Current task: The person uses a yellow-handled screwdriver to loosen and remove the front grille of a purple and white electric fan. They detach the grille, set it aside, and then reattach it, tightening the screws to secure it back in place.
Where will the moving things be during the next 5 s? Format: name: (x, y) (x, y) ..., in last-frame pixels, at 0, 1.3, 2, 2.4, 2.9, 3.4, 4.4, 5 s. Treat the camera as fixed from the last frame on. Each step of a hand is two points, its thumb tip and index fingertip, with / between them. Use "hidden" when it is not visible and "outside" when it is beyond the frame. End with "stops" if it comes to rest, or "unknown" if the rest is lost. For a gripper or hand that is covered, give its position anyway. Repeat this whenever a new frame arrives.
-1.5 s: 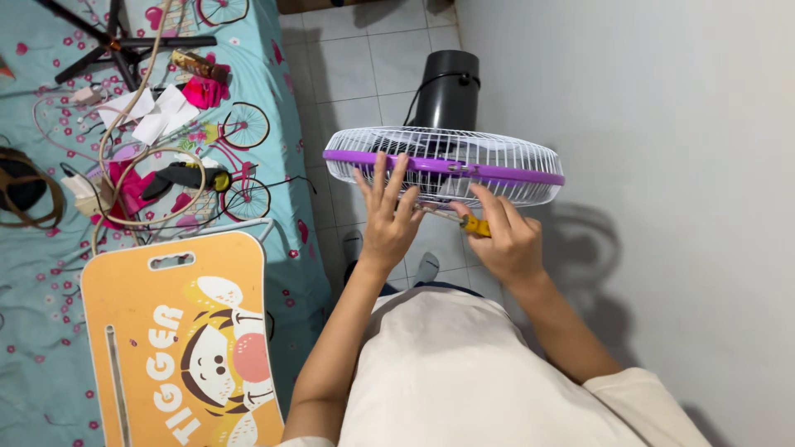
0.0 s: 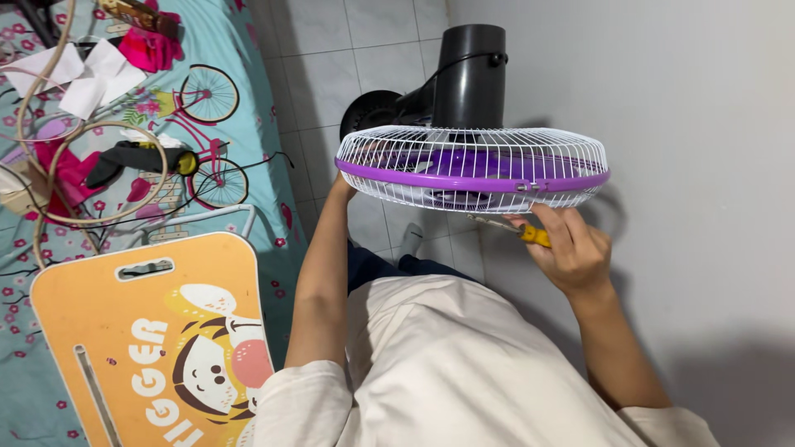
yellow-handled screwdriver: (528, 232) (536, 227) (533, 227) (538, 228) (540, 231) (538, 229) (539, 232) (556, 252)
purple and white electric fan: (472, 164) (469, 163) (476, 162) (480, 166) (483, 169) (486, 168) (492, 167) (528, 177)
left hand: (374, 157)/(377, 145) (368, 146)/(373, 142) (351, 165)/(351, 152) (355, 168)/(356, 150) (361, 167)/(361, 146) (348, 174)/(349, 157) (345, 164)/(343, 147) (485, 239)/(509, 235)
right hand: (538, 222)/(540, 204) (545, 221)/(543, 198) (543, 225)/(543, 200) (547, 226)/(544, 203) (550, 226)/(547, 206) (550, 228)/(548, 205) (551, 231)/(550, 208) (555, 233)/(569, 218)

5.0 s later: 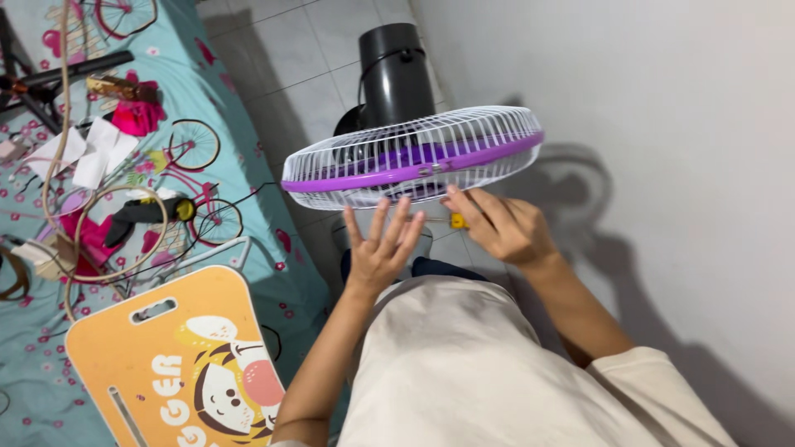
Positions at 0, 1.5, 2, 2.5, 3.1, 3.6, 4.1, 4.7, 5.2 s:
yellow-handled screwdriver: (457, 221) (506, 219) (562, 178) (532, 172) (526, 168) (525, 164) (528, 163) (528, 164) (524, 153)
purple and white electric fan: (412, 154) (418, 161) (429, 157) (434, 149) (431, 150) (429, 151) (425, 154) stops
left hand: (411, 223)/(423, 214) (442, 208)/(426, 178) (448, 204)/(427, 157) (449, 201)/(436, 161) (449, 201)/(438, 162) (450, 200)/(439, 162) (450, 201)/(439, 164) (451, 202)/(426, 165) (447, 202)/(431, 172)
right hand: (456, 203)/(457, 186) (479, 208)/(493, 188) (580, 177)/(571, 159) (554, 173)/(541, 162) (549, 161)/(534, 160) (532, 177)/(532, 151) (534, 177)/(541, 155) (530, 182)/(538, 152) (527, 165)/(528, 143)

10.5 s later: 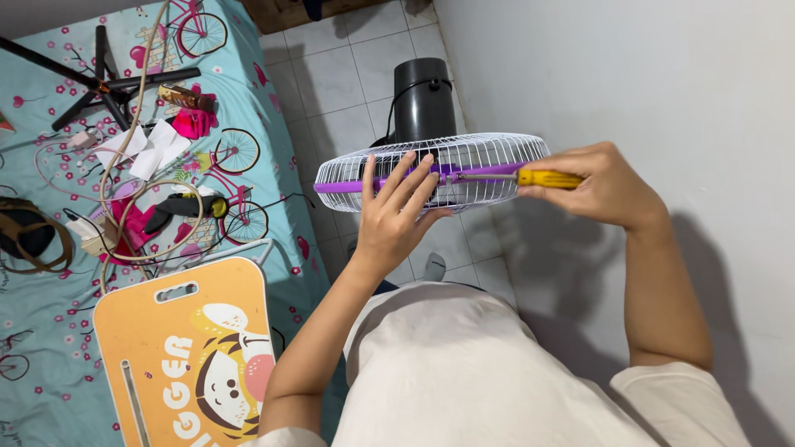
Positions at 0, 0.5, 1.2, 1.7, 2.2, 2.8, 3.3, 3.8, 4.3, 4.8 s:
purple and white electric fan: (431, 169) (429, 167) (422, 173) (419, 175) (417, 178) (423, 174) (420, 178) (423, 178) stops
left hand: (449, 213)/(435, 174) (448, 214)/(433, 172) (446, 191)/(442, 175) (448, 190)/(443, 177) (451, 195)/(436, 150) (454, 194)/(441, 153) (453, 220)/(444, 160) (448, 225)/(434, 155) (451, 222)/(427, 149) (452, 222)/(427, 148)
right hand: (530, 193)/(524, 168) (529, 174)/(531, 158) (517, 189)/(517, 169) (518, 198)/(526, 172) (521, 178)/(518, 175) (522, 175)/(523, 168) (519, 193)/(524, 171) (521, 188)/(522, 172) (521, 196)/(524, 178) (521, 197)/(527, 180)

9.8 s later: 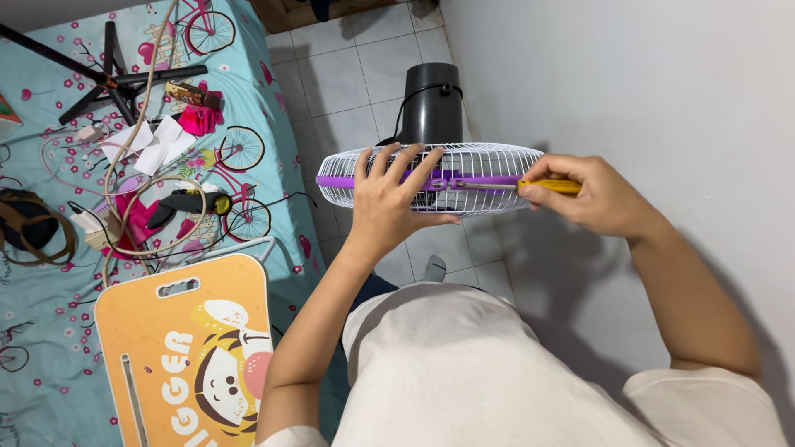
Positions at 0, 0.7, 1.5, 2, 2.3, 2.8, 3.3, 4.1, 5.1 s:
yellow-handled screwdriver: (522, 187) (522, 188) (522, 189) (520, 194) (521, 189) (520, 193) (521, 192) (521, 190) (616, 161)
left hand: (457, 223)/(438, 149) (457, 224)/(438, 151) (457, 225)/(440, 151) (454, 225)/(438, 151) (455, 225)/(439, 151) (455, 226)/(437, 151) (456, 227)/(439, 153) (455, 227)/(438, 153) (437, 241)/(405, 148)
right hand: (526, 194)/(525, 188) (523, 194)/(529, 188) (520, 196)/(536, 186) (509, 203)/(532, 183) (517, 199)/(531, 189) (509, 204)/(532, 183) (520, 201)/(533, 190) (515, 205)/(526, 186) (586, 164)/(579, 161)

